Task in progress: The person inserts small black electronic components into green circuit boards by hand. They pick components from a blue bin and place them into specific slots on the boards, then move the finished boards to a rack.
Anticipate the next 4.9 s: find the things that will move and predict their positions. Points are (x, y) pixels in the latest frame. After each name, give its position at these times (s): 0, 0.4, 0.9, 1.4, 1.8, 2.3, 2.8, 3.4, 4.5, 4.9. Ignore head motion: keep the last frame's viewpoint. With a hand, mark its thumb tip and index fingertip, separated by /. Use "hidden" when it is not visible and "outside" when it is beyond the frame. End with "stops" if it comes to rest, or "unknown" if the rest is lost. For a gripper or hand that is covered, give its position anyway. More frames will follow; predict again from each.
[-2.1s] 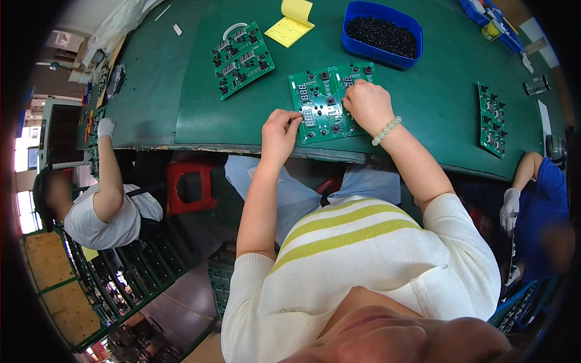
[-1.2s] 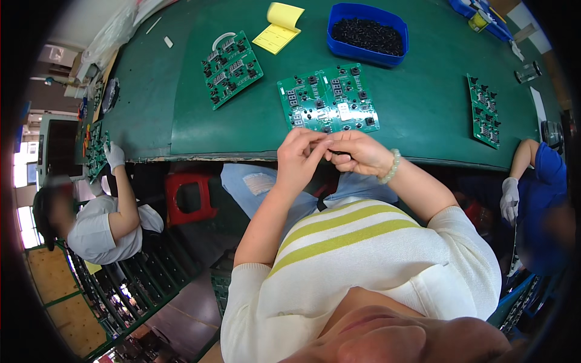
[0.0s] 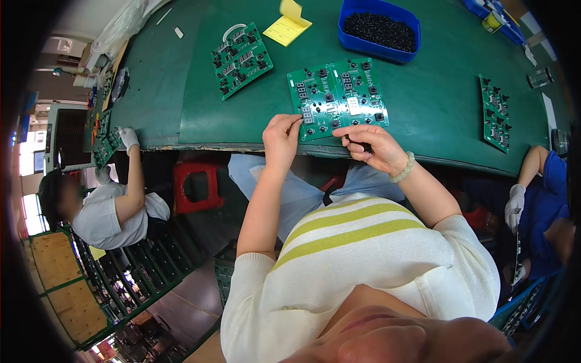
left hand: (298, 121)/(298, 116) (301, 123)/(300, 119) (300, 123)/(299, 119) (295, 125)/(294, 121) (328, 130)/(326, 120) (341, 141)/(336, 135) (327, 136)/(324, 136) (286, 137)/(285, 130) (308, 137)/(306, 133) (308, 136)/(305, 133)
right hand: (349, 136)/(337, 131) (351, 131)/(344, 129) (325, 126)/(331, 126) (328, 125)/(335, 125) (338, 122)/(324, 123) (341, 117)/(336, 139) (346, 132)/(333, 138) (354, 130)/(342, 129) (320, 125)/(324, 124) (322, 124)/(327, 123)

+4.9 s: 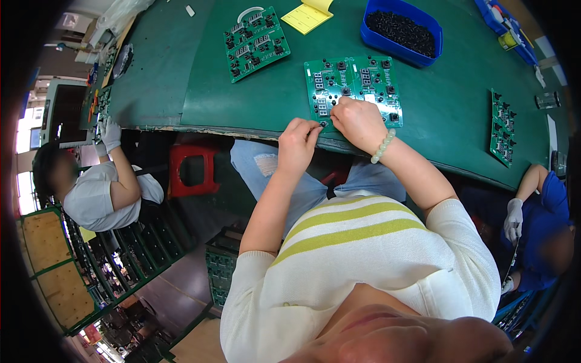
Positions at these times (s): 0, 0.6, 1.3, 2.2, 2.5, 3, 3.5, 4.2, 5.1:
handful of small black components: hidden (391, 114) (367, 157) (388, 152) (391, 153) hidden hidden hidden hidden
left hand: (319, 128)/(317, 125) (318, 129)/(315, 124) (349, 149)/(350, 139) (355, 106)/(355, 100) (358, 103)/(358, 98) (358, 103)/(358, 98) (357, 103)/(358, 101) (365, 99)/(364, 96) (373, 135)/(370, 127)
right hand: (335, 117)/(340, 117) (380, 100)/(369, 96) (352, 143)/(340, 144) (379, 136)/(369, 133) (380, 140)/(371, 135) (386, 132)/(382, 128) (388, 118)/(386, 115) (391, 107)/(391, 104) (375, 125)/(369, 127)

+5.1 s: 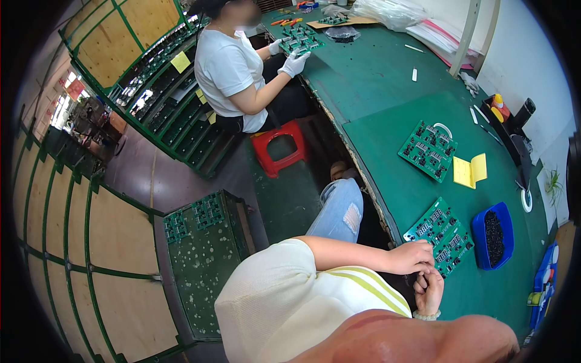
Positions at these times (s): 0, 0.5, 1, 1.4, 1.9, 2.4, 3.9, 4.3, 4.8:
left hand: (425, 272)/(428, 267) (420, 270)/(423, 268) (424, 267)/(424, 263) (424, 251)/(429, 249) (425, 261)/(430, 257) (422, 263)/(426, 260) (429, 267)/(433, 261) (426, 270)/(429, 265) (435, 250)/(435, 248)
right hand: (429, 269)/(426, 266) (426, 270)/(423, 266) (431, 270)/(426, 266) (434, 277)/(430, 274) (443, 280)/(442, 275) (449, 256)/(450, 255) (435, 267)/(431, 261) (435, 266)/(429, 266) (442, 270)/(439, 267)

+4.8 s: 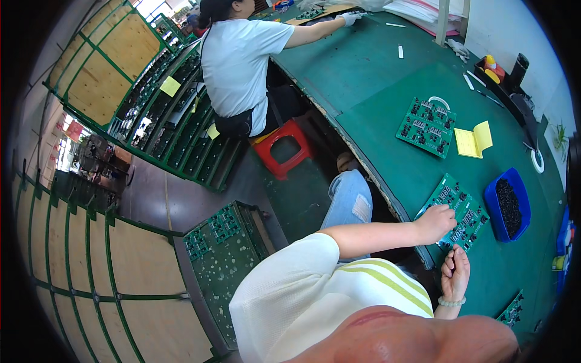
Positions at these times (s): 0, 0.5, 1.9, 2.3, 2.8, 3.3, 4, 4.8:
right hand: (460, 249)/(455, 247) (456, 255)/(455, 249) (477, 232)/(479, 229) (471, 219)/(472, 218) (472, 219)/(473, 218) (471, 221)/(472, 224) (474, 218)/(474, 218) (474, 234)/(470, 242)

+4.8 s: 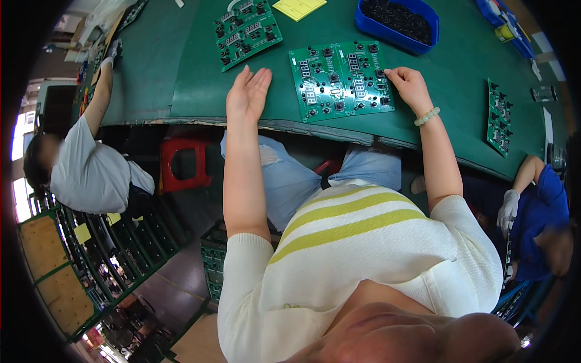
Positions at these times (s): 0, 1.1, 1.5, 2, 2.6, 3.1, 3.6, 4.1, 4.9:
green circuit board with digit displays: (341, 80) (318, 84) (309, 88) (241, 164) (223, 257) (264, 288) (249, 297) (243, 300) (234, 307)
left hand: (245, 67)/(250, 70) (264, 70)/(256, 65) (305, 114)/(289, 107) (246, 175)/(229, 162) (249, 264)/(242, 270) (281, 289)/(285, 294) (257, 296)/(268, 300) (261, 283)/(253, 295) (256, 279)/(253, 291)
right hand: (385, 70)/(390, 80) (362, 68)/(362, 71) (369, 66)/(370, 70) (304, 96)/(301, 101) (241, 164)/(244, 169) (293, 58)/(296, 51) (304, 43)/(308, 36) (316, 32)/(321, 25) (316, 38)/(321, 31)

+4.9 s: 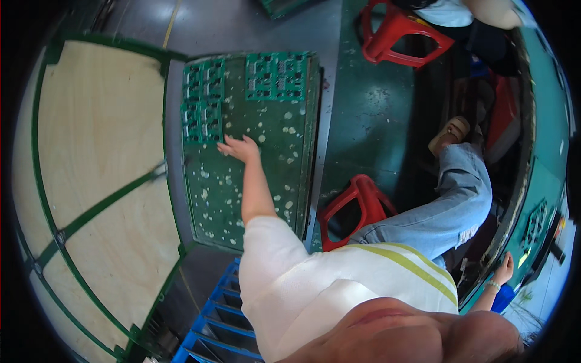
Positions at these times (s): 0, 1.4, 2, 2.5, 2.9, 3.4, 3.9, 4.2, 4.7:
green circuit board with digit displays: (534, 225) (508, 189) (265, 161) (213, 174) (212, 175) (206, 167) (203, 159) (201, 163) (199, 171)
left hand: (245, 137)/(224, 136) (490, 190)/(491, 180) (258, 176)/(255, 170) (211, 190)/(212, 189) (209, 180)/(217, 187) (225, 164)/(212, 177) (219, 158)/(206, 171) (215, 162)/(201, 178) (348, 180)/(333, 173)
right hand: (509, 254)/(509, 253) (513, 242)/(509, 249) (482, 205)/(475, 198) (479, 205)/(473, 198) (480, 202)/(474, 195) (481, 203)/(474, 196) (481, 205)/(475, 197) (481, 203)/(475, 196) (482, 200)/(476, 193)

